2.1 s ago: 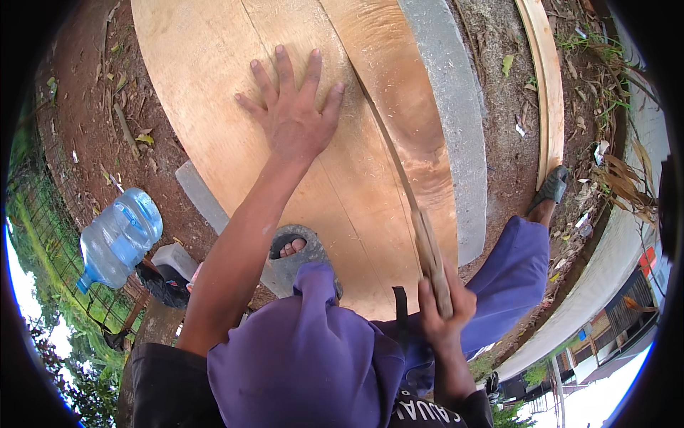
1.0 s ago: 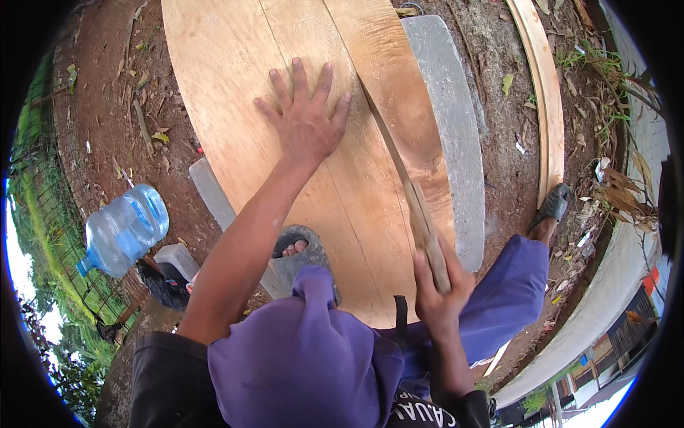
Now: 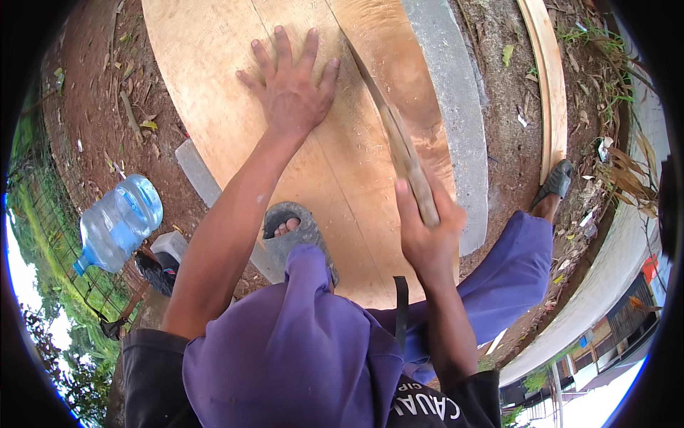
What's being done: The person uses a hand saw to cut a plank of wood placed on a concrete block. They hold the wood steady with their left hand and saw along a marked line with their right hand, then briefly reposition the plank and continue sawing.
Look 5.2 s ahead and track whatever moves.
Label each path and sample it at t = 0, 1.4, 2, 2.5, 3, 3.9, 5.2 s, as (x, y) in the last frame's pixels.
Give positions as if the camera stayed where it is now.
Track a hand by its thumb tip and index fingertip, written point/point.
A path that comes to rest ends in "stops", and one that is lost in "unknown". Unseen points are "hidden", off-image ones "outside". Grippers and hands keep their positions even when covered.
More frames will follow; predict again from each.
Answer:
hand saw with wooden handle: (391, 123) (408, 177) (388, 122) (394, 144) (407, 175) (430, 273) (398, 147)
right hand: (401, 201)/(421, 171) (408, 237)/(428, 208) (397, 190)/(414, 163) (403, 213)/(420, 184) (414, 238)/(428, 211) (431, 333)/(453, 306) (404, 211)/(420, 185)

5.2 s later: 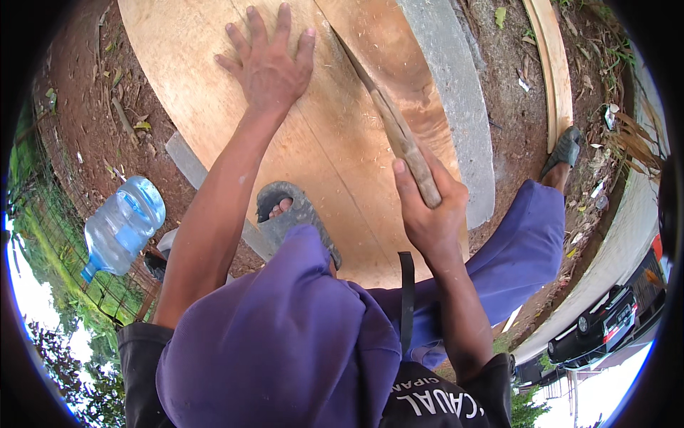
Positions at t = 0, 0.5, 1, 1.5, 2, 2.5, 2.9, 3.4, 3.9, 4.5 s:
hand saw with wooden handle: (385, 112) (382, 106) (448, 291) (390, 190) (334, 169) (328, 173) (319, 166) (278, 181) (263, 171) (299, 107)
left hand: (311, 36)/(283, 8) (311, 34)/(283, 7) (291, 35)/(268, 12) (239, 46)/(225, 28) (228, 46)/(218, 28) (235, 45)/(224, 20) stops
right hand: (398, 181)/(413, 152) (397, 177)/(412, 147) (457, 376)/(475, 343) (407, 302)/(433, 269) (359, 274)/(383, 236) (344, 292)/(371, 259) (330, 300)/(367, 261) (318, 297)/(344, 256) (320, 281)/(329, 245) (319, 200)/(338, 156)

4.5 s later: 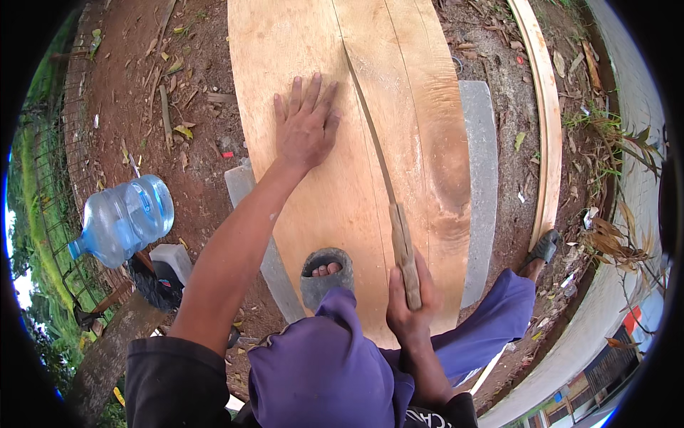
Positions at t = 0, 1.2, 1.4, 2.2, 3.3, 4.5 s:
hand saw with wooden handle: (392, 201) (391, 191) (377, 135) (377, 142) (377, 156) (394, 217)
right hand: (389, 273)/(412, 246) (387, 247)/(408, 220) (377, 180)/(391, 160) (376, 196)/(390, 175) (375, 206)/(388, 186) (391, 275)/(411, 247)

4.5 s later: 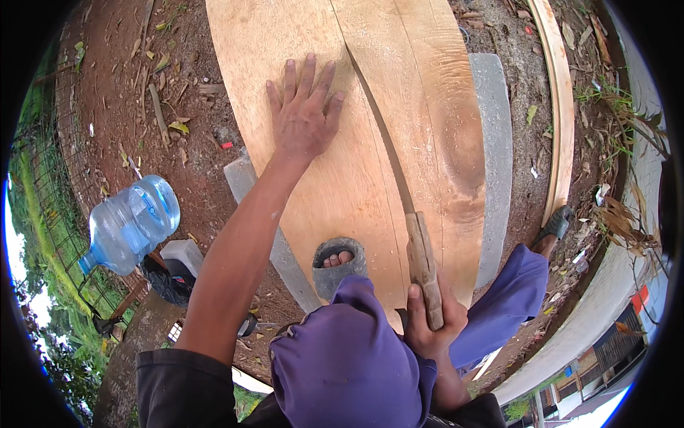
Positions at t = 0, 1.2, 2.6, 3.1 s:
hand saw with wooden handle: (407, 205) (384, 137) (409, 197) (403, 180)
right hand: (405, 267)/(426, 238) (391, 178)/(401, 157) (411, 265)/(427, 238) (411, 252)/(424, 227)

